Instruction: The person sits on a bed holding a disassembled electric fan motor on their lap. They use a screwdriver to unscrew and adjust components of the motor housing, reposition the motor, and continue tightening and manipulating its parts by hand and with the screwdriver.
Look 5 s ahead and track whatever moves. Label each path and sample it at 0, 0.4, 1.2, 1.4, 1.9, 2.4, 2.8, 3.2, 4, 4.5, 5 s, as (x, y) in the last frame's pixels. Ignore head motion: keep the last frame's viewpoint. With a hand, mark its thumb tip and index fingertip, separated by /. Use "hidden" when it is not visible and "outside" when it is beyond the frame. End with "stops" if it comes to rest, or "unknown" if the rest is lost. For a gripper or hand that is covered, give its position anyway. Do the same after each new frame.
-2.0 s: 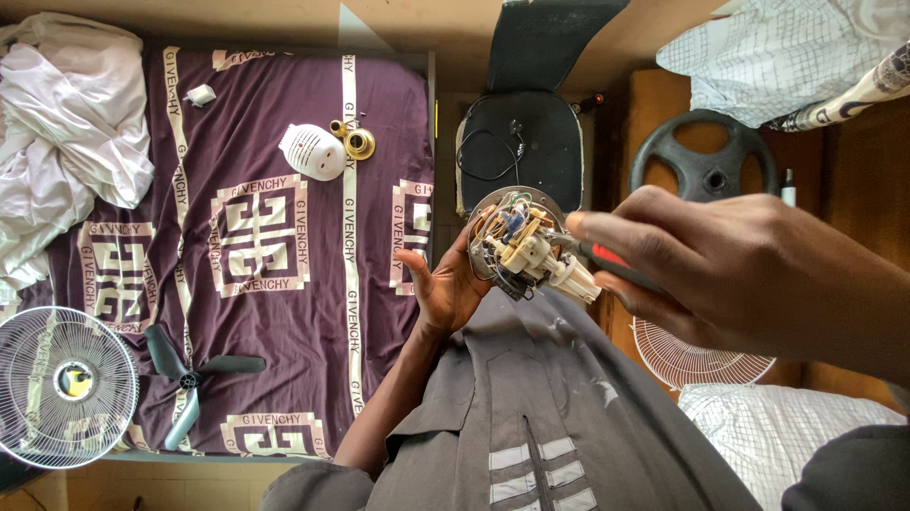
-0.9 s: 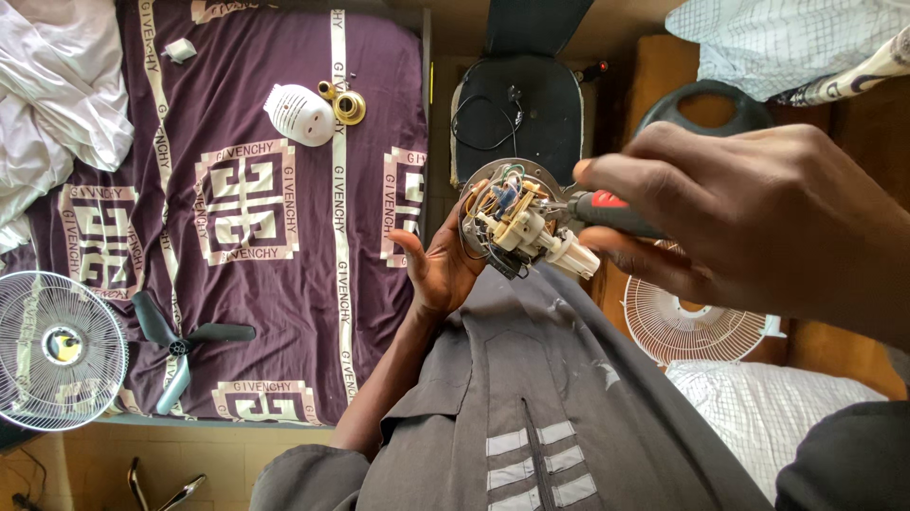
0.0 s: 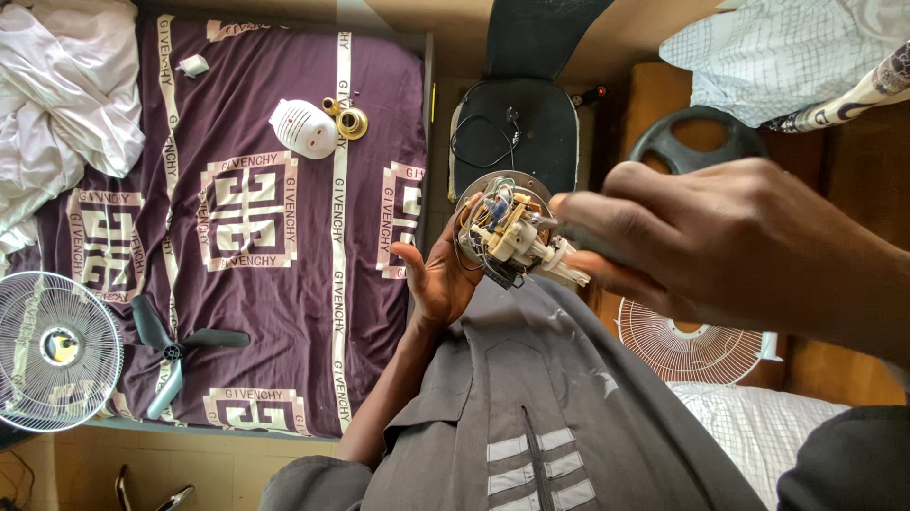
fan motor assembly: (513, 233) (491, 229) (535, 267) (544, 279) (570, 301) (562, 299) (540, 280) (515, 255) (513, 244) (519, 250) (527, 249)
red and gray screwdriver: (590, 238) (571, 224) (661, 325) (681, 349) (704, 386) (680, 338) (641, 314) (587, 278) (567, 262) (576, 261) (585, 258)
left hand: (391, 247)/(475, 201) (368, 242)/(457, 195) (420, 288)/(497, 231) (432, 304)/(502, 245) (460, 323)/(530, 265) (455, 320)/(524, 264) (428, 298)/(503, 245) (400, 269)/(479, 219) (403, 263)/(478, 214) (412, 272)/(485, 219) (422, 266)/(495, 216)
right hand: (597, 280)/(572, 206) (568, 262)/(544, 179) (662, 348)/(641, 291) (684, 368)/(658, 317) (701, 410)/(684, 356) (689, 377)/(676, 307) (649, 352)/(622, 279) (599, 320)/(547, 239) (580, 301)/(537, 226) (590, 295)/(566, 224) (603, 312)/(564, 238)

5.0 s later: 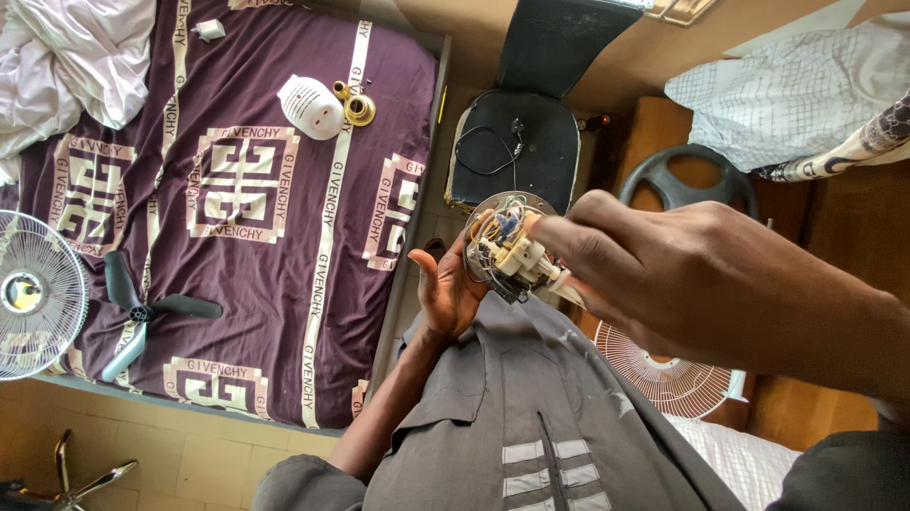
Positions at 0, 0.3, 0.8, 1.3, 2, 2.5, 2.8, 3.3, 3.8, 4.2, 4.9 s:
red and gray screwdriver: (571, 252) (577, 251) (586, 249) (593, 230) (597, 235) (581, 264) (578, 259) (575, 255) (573, 251) (578, 254) (579, 240)
left hand: (410, 251)/(489, 215) (415, 247)/(491, 212) (415, 237)/(492, 203) (421, 234)/(498, 206) (417, 236)/(496, 207) stops
right hand: (582, 308)/(553, 229) (589, 296)/(540, 209) (587, 285)/(554, 195) (588, 279)/(577, 178) (604, 282)/(567, 186) (589, 274)/(537, 184) (585, 283)/(540, 186) (573, 290)/(528, 197) (573, 288)/(536, 186) (587, 292)/(549, 195) (571, 272)/(574, 204)

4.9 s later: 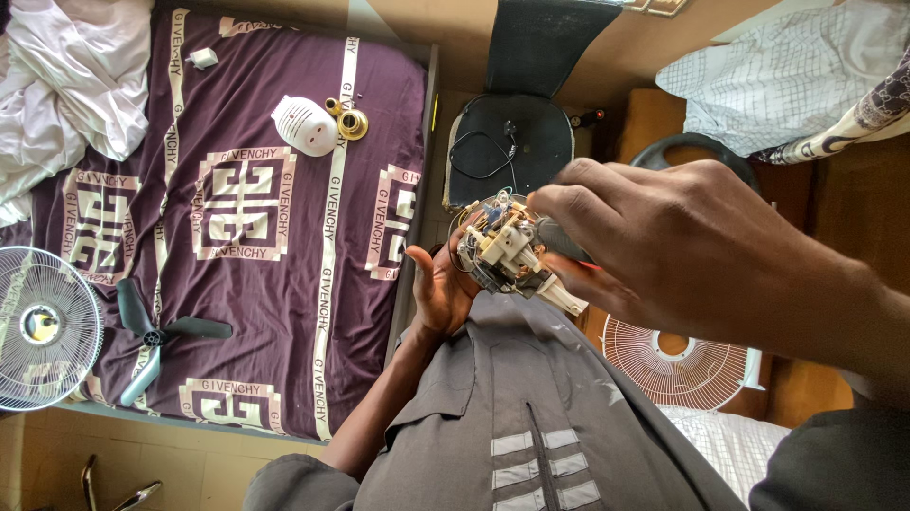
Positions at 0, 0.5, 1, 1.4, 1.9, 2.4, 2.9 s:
red and gray screwdriver: (562, 241) (554, 238) (552, 238) (554, 244) (550, 255) (543, 257) hidden
right hand: (556, 273)/(553, 206) (537, 260)/(541, 207) (557, 271)/(541, 206) (538, 266)/(542, 206) (568, 287)/(516, 209) (552, 286)/(524, 210) (543, 283)/(518, 215)

